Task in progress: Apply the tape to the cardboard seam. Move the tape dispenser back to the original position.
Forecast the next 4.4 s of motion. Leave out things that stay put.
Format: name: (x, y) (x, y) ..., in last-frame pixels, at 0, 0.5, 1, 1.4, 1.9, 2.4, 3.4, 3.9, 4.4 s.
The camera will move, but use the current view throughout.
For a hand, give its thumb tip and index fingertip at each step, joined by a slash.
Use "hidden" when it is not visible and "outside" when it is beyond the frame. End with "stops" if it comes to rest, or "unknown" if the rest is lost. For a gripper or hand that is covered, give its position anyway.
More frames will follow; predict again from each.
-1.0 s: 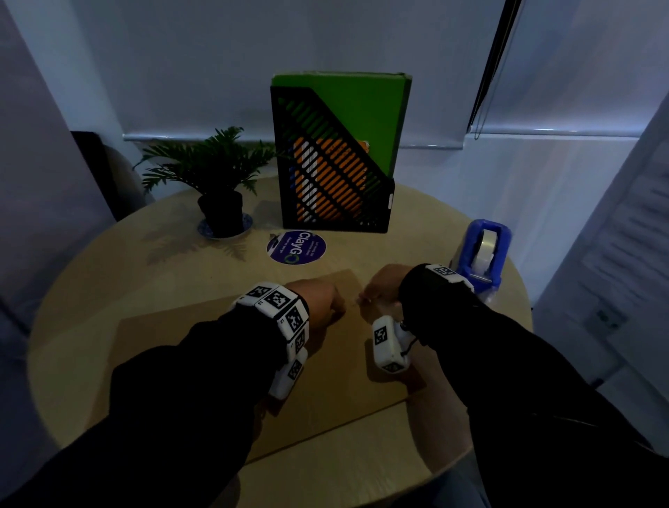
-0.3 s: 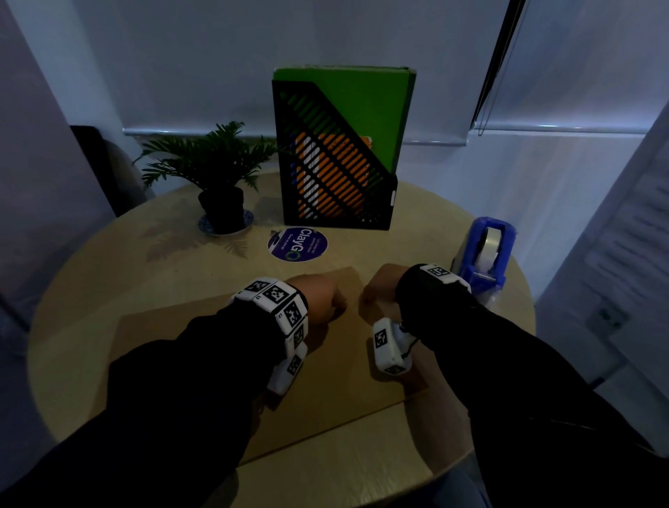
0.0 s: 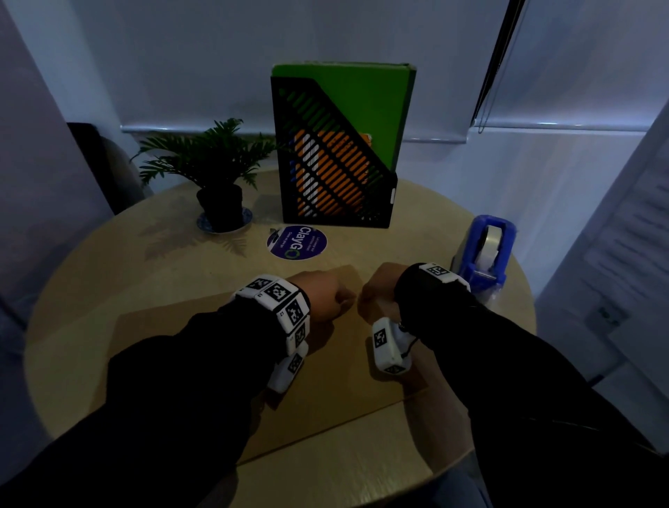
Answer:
blue tape dispenser: (486, 253) (486, 253) (486, 253) (486, 253) (486, 253) (486, 253) (471, 256) (444, 223) (437, 210)
left hand: (344, 302)/(351, 303) (345, 306)/(342, 302) (349, 303)/(337, 297) (343, 307)/(342, 305) (344, 308)/(338, 306) (333, 300)/(327, 310) (459, 270)/(459, 272) (440, 236)/(431, 237) (435, 224)/(425, 226)
right hand: (360, 297)/(374, 303) (360, 293)/(378, 299) (362, 293)/(391, 296) (358, 295)/(385, 301) (372, 294)/(379, 297) (381, 288)/(383, 286) (483, 252)/(461, 265) (455, 214)/(441, 233) (459, 203)/(448, 217)

